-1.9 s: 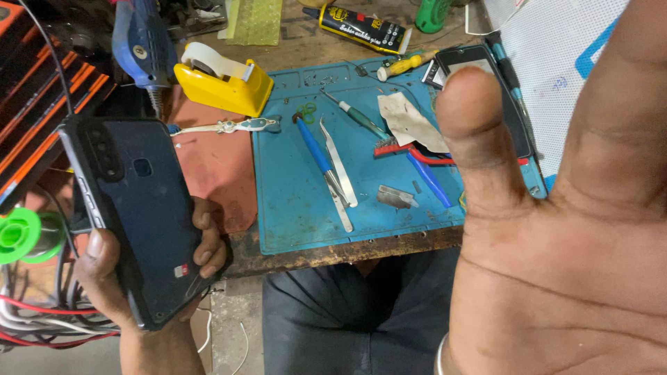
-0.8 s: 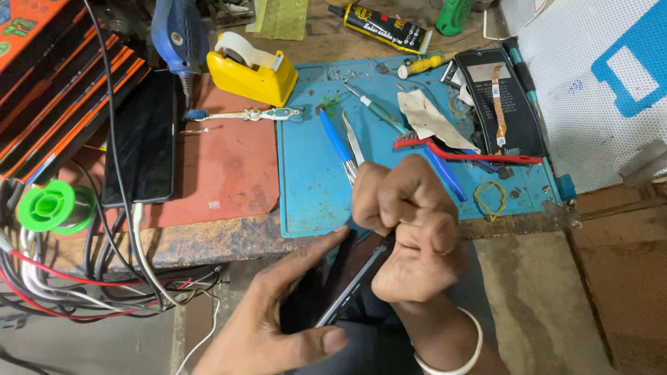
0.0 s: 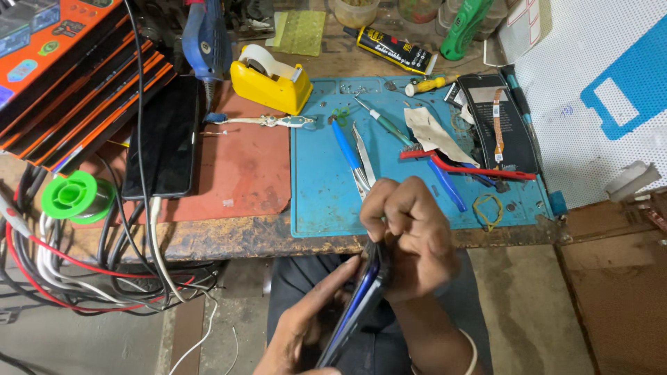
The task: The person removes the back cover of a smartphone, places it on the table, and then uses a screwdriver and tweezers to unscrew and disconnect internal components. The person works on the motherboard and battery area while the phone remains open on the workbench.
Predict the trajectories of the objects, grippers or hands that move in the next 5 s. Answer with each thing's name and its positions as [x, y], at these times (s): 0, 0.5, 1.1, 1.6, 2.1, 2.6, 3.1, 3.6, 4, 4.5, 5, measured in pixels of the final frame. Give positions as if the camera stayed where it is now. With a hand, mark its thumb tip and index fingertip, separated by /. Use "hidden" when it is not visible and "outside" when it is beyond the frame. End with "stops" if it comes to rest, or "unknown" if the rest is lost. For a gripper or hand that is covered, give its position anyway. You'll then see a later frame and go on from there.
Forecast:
blue Vivo smartphone: [349, 307] [334, 297] [221, 284] [190, 271] [198, 271] [202, 254] [223, 210] [226, 210] [231, 208] [254, 225] [296, 259]
clear phone case with black rim: [362, 304] [347, 300] [323, 348] [394, 302] [421, 232] [410, 191] [395, 194] [390, 192] stops
blue phone back cover: hidden hidden [224, 284] [190, 271] [198, 271] [202, 254] [225, 210] [229, 210] [236, 206] [257, 225] [284, 249]
SIM ejector pin: hidden hidden hidden hidden hidden hidden hidden hidden [381, 177] [380, 204] [322, 221]
left hand: [337, 334]/[355, 267] [308, 360]/[334, 258] [170, 307]/[256, 227] [114, 282]/[210, 211] [125, 283]/[224, 211] [129, 270]/[229, 199] [169, 207]/[239, 178] [175, 209]/[240, 171] [196, 213]/[243, 167] [193, 218]/[258, 166] [303, 283]/[257, 181]
right hand: [442, 230]/[404, 228] [400, 269]/[372, 235] [374, 320]/[394, 259] [484, 318]/[486, 260] [468, 279]/[511, 236] [415, 230]/[464, 204] [394, 194]/[396, 171] [383, 197]/[385, 163] [380, 191]/[382, 162] [385, 222]/[387, 186] [337, 229]/[346, 195]

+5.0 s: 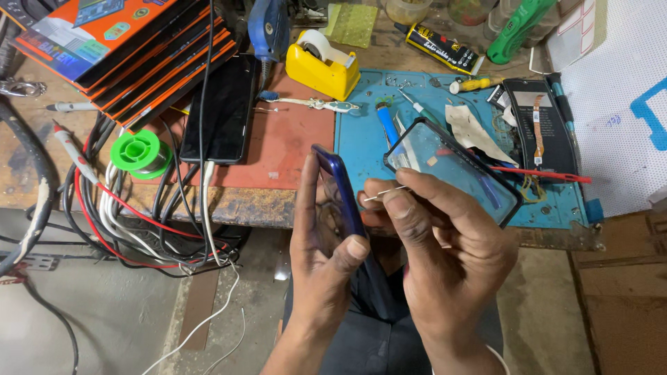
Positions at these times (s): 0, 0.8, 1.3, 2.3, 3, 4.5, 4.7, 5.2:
blue Vivo smartphone: [349, 229] [346, 229] [319, 234] [348, 220] [372, 220] [441, 192] [446, 194] [454, 193]
blue phone back cover: [339, 219] [344, 225] [317, 229] hidden hidden hidden hidden hidden
SIM ejector pin: [384, 194] [377, 187] [468, 198] hidden hidden hidden hidden hidden
left hand: [363, 246]/[314, 155] [389, 252]/[300, 171] [349, 244]/[288, 182] [268, 165]/[234, 142] [256, 99]/[186, 70] [389, 142]/[389, 150] [390, 146]/[395, 153] [389, 148]/[389, 153]
right hand: [398, 203]/[409, 173] [392, 199]/[399, 185] [456, 203]/[480, 190] [332, 292]/[360, 199] [347, 285]/[390, 200] [405, 243]/[489, 184] [408, 247]/[492, 184] [414, 246]/[495, 178]

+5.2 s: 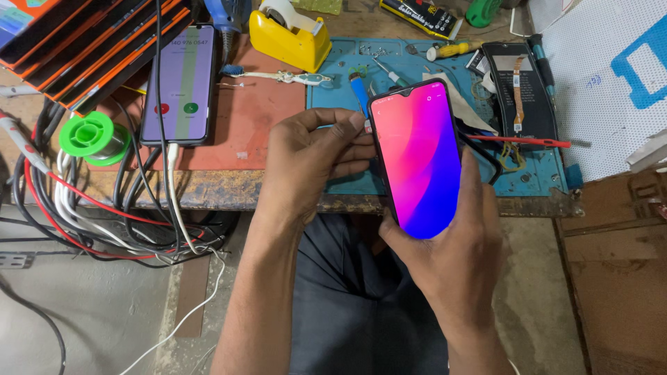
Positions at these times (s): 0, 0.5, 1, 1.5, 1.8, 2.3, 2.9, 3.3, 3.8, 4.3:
blue Vivo smartphone: [417, 159] [460, 158] [534, 171] [523, 173] [521, 173] [472, 227] [334, 363] [341, 358] stops
clear phone case with black rim: [475, 161] [475, 161] [475, 161] [475, 161] [475, 161] [475, 161] [475, 161] [475, 161] [475, 161] [423, 160]
SIM card tray: [368, 126] [371, 118] [406, 122] [408, 120] [408, 121] [411, 121] [410, 132] [409, 133] [401, 135] [402, 133]
left hand: [354, 118]/[357, 124] [361, 108]/[366, 112] [397, 114]/[384, 110] [399, 115]/[384, 112] [400, 124]/[385, 116] [404, 120]/[386, 109] [402, 137]/[376, 104] [403, 139]/[376, 104] [402, 141]/[380, 116] [403, 142]/[381, 116]
right hand: [388, 221]/[466, 143] [420, 210]/[502, 151] [470, 217]/[551, 164] [462, 219]/[546, 160] [461, 221]/[531, 166] [438, 290]/[505, 221] [365, 373]/[346, 347] [436, 261]/[433, 232] [442, 181]/[422, 136] [450, 179]/[437, 125]

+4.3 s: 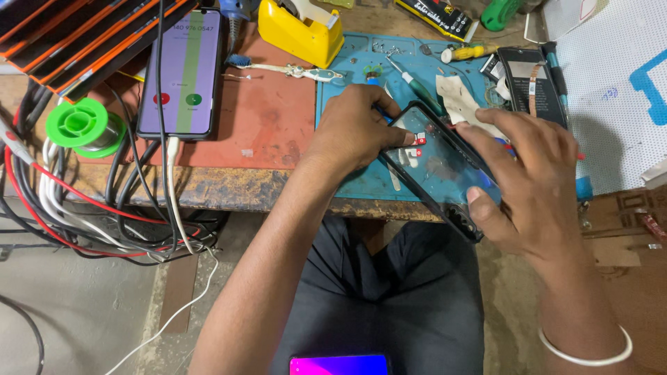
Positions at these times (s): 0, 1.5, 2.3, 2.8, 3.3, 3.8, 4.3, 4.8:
blue Vivo smartphone: [339, 366] [339, 366] [350, 366] [318, 259] [292, 108] [315, 110] [329, 115] [355, 137]
clear phone case with black rim: [440, 170] [449, 168] [399, 30] [389, 33] stops
SIM card tray: [416, 139] [419, 138] [369, 15] [356, 10] stops
left hand: [413, 146]/[390, 118] [417, 135]/[396, 114] [328, 356]/[343, 331] [338, 302]/[309, 220] [331, 132]/[288, 66] [362, 138]/[303, 65] [369, 146]/[312, 64] [382, 196]/[331, 81]
right hand: [465, 191]/[454, 133] [439, 225]/[506, 126] [396, 75]/outside [435, 167]/[438, 139] [358, 188]/[358, 166] [368, 187]/[372, 162] [367, 189]/[377, 149] [426, 105]/[440, 78]

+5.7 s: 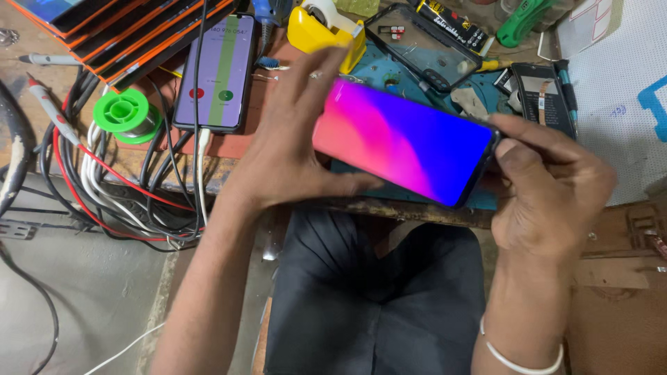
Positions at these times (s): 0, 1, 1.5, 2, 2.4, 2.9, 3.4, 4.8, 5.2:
blue Vivo smartphone: [404, 142] [375, 120] [409, 134] [395, 118] [345, 96] [356, 102] [362, 102] [355, 99] [377, 122]
left hand: [372, 182]/[344, 56] [411, 148]/[360, 58] [421, 181]/[383, 62] [416, 154]/[380, 50] [377, 127]/[326, 56] [389, 131]/[342, 55] [398, 132]/[343, 48] [372, 117]/[347, 64] [385, 171]/[348, 56]
right hand: [500, 148]/[506, 125] [392, 190]/[434, 139] [453, 98]/[471, 67] [497, 107]/[484, 95] [388, 187]/[397, 146] [389, 184]/[395, 151] [402, 182]/[399, 153] [384, 180]/[401, 141] [422, 126]/[445, 68]

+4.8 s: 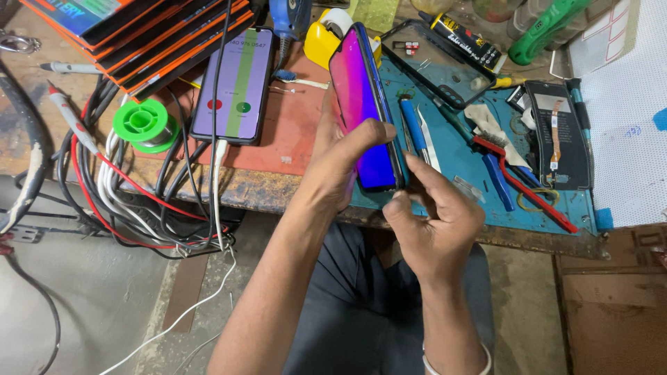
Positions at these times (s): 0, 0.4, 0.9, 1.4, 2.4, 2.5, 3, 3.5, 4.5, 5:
blue Vivo smartphone: [367, 109] [388, 133] [402, 147] [393, 191] [365, 110] [360, 112] [357, 110] [363, 109] [302, 135] [301, 138]
blue phone back cover: hidden hidden hidden hidden hidden hidden hidden hidden [307, 125] [330, 113]
left hand: [384, 128]/[359, 75] [395, 182]/[361, 67] [397, 219]/[376, 79] [350, 256]/[413, 120] [374, 97]/[342, 67] [379, 97]/[345, 65] [390, 118]/[341, 52] [398, 122]/[328, 50] [270, 140]/[299, 73] [277, 141]/[314, 86]
right hand: [394, 191]/[411, 152] [434, 140]/[458, 83] [461, 122]/[459, 109] [463, 179]/[447, 142] [412, 173]/[438, 146] [401, 178]/[421, 154] [395, 191]/[403, 154] [395, 183]/[400, 148] [337, 198]/[379, 141] [358, 191]/[396, 134]

